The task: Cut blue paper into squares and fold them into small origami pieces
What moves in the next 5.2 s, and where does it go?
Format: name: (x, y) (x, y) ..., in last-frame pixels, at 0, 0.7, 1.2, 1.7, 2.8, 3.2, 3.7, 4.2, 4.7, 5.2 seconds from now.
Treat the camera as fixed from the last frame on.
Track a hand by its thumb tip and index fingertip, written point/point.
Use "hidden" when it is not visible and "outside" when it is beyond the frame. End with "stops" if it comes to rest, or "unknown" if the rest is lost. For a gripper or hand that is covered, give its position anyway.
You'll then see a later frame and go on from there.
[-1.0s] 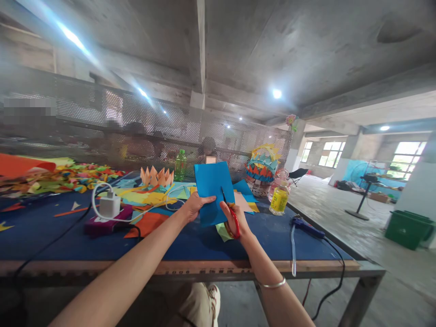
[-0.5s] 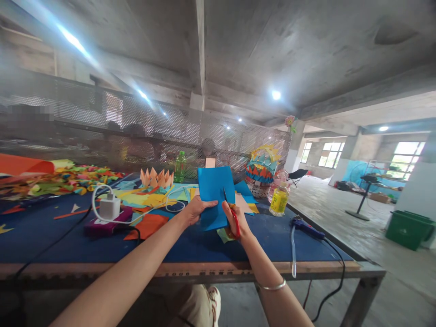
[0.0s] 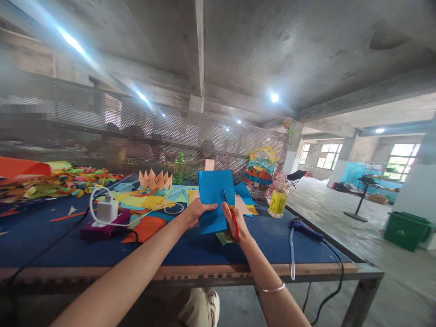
red-handled scissors: (233, 221) (233, 220) (234, 218) hidden (238, 218) (238, 218) (239, 217) (241, 217) stops
wide blue paper strip: (213, 200) (214, 201) (216, 204) (216, 205) (219, 210) (219, 212) (221, 212) (222, 213) (223, 216) (223, 218)
narrow blue paper offcut: hidden hidden hidden hidden (237, 191) (240, 193) (241, 193) (244, 193) stops
left hand: (222, 205)/(221, 200) (222, 207)/(222, 201) (225, 210)/(224, 204) (225, 213)/(224, 204) (228, 215)/(227, 208) (229, 221)/(229, 212) (230, 224)/(230, 214) (231, 225)/(231, 219) stops

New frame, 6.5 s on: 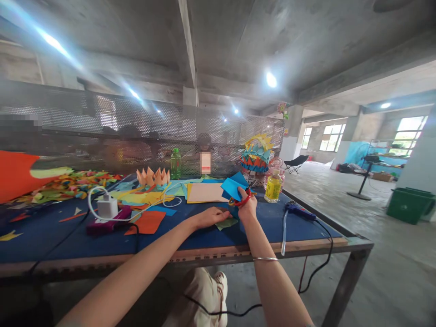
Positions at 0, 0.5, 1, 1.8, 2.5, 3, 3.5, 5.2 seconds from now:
red-handled scissors: (243, 199) (245, 199) (237, 199) (217, 207) (235, 197) (234, 199) (240, 199) (252, 218)
wide blue paper strip: (233, 188) (234, 188) (223, 194) (197, 190) (211, 202) (211, 200) hidden (237, 182)
right hand: (245, 184)/(241, 190) (240, 185)/(244, 191) (227, 190)/(232, 191) (210, 206)/(214, 200) (235, 199)/(235, 191) (235, 201)/(234, 192) (242, 198)/(243, 192) (236, 185)/(236, 184)

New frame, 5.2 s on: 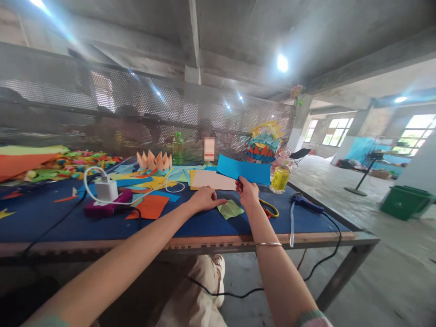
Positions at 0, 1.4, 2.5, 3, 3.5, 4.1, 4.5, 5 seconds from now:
wide blue paper strip: (244, 171) (231, 173) stops
light green paper square: (230, 210) (208, 177) (208, 177) (209, 177) (209, 178) (210, 177) (211, 177) (208, 180)
left hand: (226, 204)/(215, 203) (201, 170)/(202, 171) (204, 173)/(200, 165) (205, 168)/(203, 167) (204, 168)/(206, 170) (214, 183)/(215, 182) (213, 182)/(216, 182) (199, 165)/(211, 181)
right hand: (242, 173)/(242, 172) (223, 179)/(222, 183) (219, 180)/(221, 184) stops

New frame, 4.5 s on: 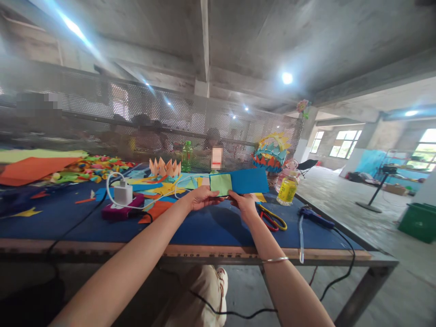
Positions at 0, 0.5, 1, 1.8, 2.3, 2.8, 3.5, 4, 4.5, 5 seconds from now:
left hand: (222, 189)/(224, 190) (209, 172)/(220, 188) (209, 177)/(219, 189) (219, 183)/(223, 186) (217, 181)/(221, 183) (219, 184)/(221, 185) (220, 184)/(223, 186) (212, 180)/(218, 181) (217, 185)/(222, 183) (221, 188)/(224, 185)

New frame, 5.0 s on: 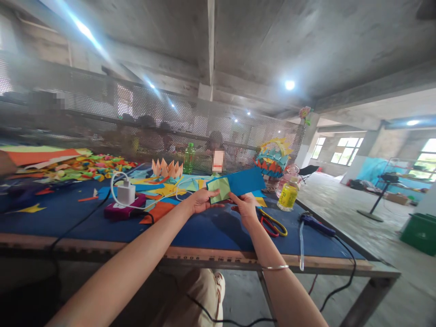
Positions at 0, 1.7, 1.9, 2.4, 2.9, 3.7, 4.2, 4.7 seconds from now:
left hand: (223, 191)/(225, 188) (221, 191)/(225, 189) (223, 191)/(226, 189) (224, 190)/(225, 189) (213, 179)/(217, 180) (213, 180)/(217, 182) (218, 185)/(220, 183) unknown

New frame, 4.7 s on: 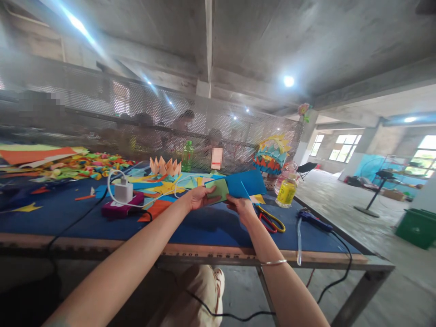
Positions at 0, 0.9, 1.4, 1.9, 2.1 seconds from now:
red-handled scissors: (267, 220) (267, 220) (263, 214) (244, 213) (232, 212)
wide blue paper strip: (239, 185) (236, 187) (236, 184) (230, 168) (229, 166)
light green paper square: (216, 189) (216, 190) (215, 188) (210, 180) (210, 178)
right hand: (229, 191)/(227, 193) (256, 189)/(257, 188) (259, 213)/(260, 211) unknown

